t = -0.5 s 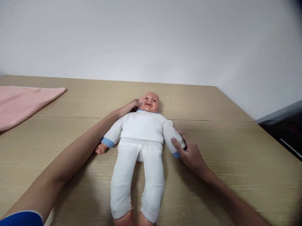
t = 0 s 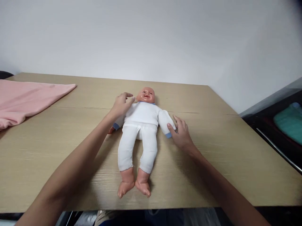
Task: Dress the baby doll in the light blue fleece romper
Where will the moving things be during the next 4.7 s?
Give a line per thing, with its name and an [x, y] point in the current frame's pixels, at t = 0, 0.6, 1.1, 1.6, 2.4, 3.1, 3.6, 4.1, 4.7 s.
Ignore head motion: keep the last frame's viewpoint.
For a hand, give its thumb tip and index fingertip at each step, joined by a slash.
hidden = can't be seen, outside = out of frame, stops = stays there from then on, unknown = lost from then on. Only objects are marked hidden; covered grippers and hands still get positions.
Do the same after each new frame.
light blue fleece romper: hidden [156, 224] outside outside [147, 187] [144, 184] [139, 207] [136, 192] [127, 218]
left hand: [136, 98]/[133, 97] outside outside outside [142, 177]/[139, 156] [131, 177]/[137, 177] [118, 220]/[138, 191] [117, 161]/[134, 158] [104, 212]/[124, 192]
right hand: [169, 123]/[172, 116] [161, 221]/[160, 206] [179, 200]/[174, 193] outside [152, 162]/[153, 147] [146, 204]/[144, 183] outside/[125, 194] [133, 222]/[123, 167] outside/[113, 212]

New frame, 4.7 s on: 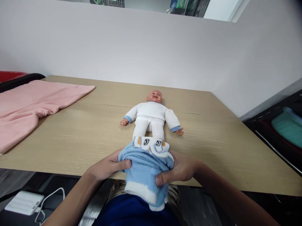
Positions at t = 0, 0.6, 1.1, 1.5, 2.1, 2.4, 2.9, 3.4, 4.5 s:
light blue fleece romper: [147, 168] [146, 168] [146, 172] [145, 170] [148, 146] [150, 150] [156, 149] [160, 153] [167, 149]
left hand: [133, 162]/[142, 160] [137, 154]/[137, 152] [135, 162]/[133, 161] [131, 162]/[134, 149] [135, 141]/[138, 137] [133, 137]/[133, 141] [162, 141]/[158, 138] [158, 148]/[162, 147] [174, 153]/[171, 153]
right hand: [157, 191]/[137, 165] [142, 155]/[139, 152] [151, 165]/[141, 149] [149, 161]/[141, 145] [143, 150]/[144, 138] [156, 144]/[156, 143] [166, 141]/[164, 141] [173, 165]/[161, 154] [174, 153]/[173, 146]

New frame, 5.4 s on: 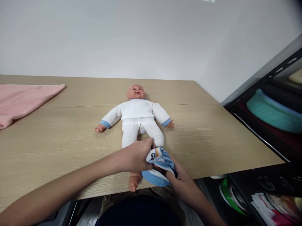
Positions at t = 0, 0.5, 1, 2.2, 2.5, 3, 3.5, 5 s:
light blue fleece romper: [159, 165] [156, 153] [151, 149] [140, 134] [139, 129] [142, 128] [140, 130] [141, 126]
left hand: [150, 167]/[154, 154] [153, 158]/[158, 146] [161, 151]/[154, 141] [125, 121]/[126, 120] [129, 115]/[129, 118] [124, 118]/[129, 116] [124, 116]/[123, 118] [122, 111]/[121, 110]
right hand: [164, 169]/[158, 158] [167, 159]/[169, 147] unknown

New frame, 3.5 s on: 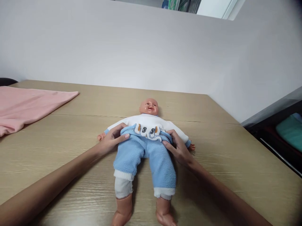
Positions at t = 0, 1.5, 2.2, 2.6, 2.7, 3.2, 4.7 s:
light blue fleece romper: [146, 151] [148, 145] [148, 146] [148, 147] [148, 147] [148, 148] [140, 139]
left hand: [130, 133]/[129, 134] [128, 126]/[128, 124] [130, 183]/[124, 169] [122, 186]/[116, 193] [118, 182]/[112, 196] [135, 123]/[131, 125] [117, 123]/[118, 121]
right hand: [163, 140]/[164, 139] [167, 130]/[168, 127] [166, 131]/[165, 130] [166, 131]/[165, 130] [166, 131]/[166, 130] [172, 128]/[171, 127] [136, 115]/[127, 113]

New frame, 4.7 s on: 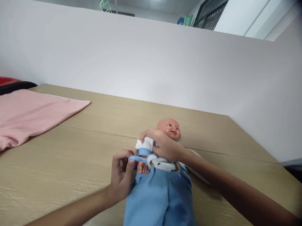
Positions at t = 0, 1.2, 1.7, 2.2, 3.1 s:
baby doll in white outfit: [161, 171] [162, 166] [166, 165] [167, 168] [166, 170]
light blue fleece romper: [159, 191] [161, 189] [169, 191] [171, 193] [169, 196]
left hand: [131, 159]/[132, 158] [149, 139]/[146, 139] unknown
right hand: [152, 145]/[142, 143] [158, 141]/[158, 141] [164, 143]/[166, 146] [177, 149]/[176, 150] [222, 178]/[226, 169]

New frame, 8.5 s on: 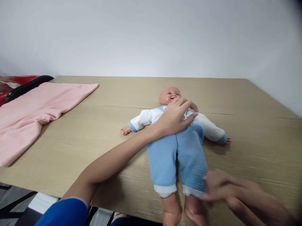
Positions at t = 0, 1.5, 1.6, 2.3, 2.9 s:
baby doll in white outfit: [175, 129] [174, 124] [174, 124] [174, 124] [170, 124]
light blue fleece romper: [176, 148] [174, 143] [174, 143] [175, 145] [170, 143]
left hand: [198, 114]/[197, 112] [154, 120]/[152, 125] [153, 121]/[149, 128] [191, 118]/[192, 114] [202, 115]/[199, 108]
right hand: [223, 200]/[204, 197] [189, 122]/[191, 126] [191, 124]/[191, 129] [198, 132]/[198, 134] [193, 136]/[190, 128]

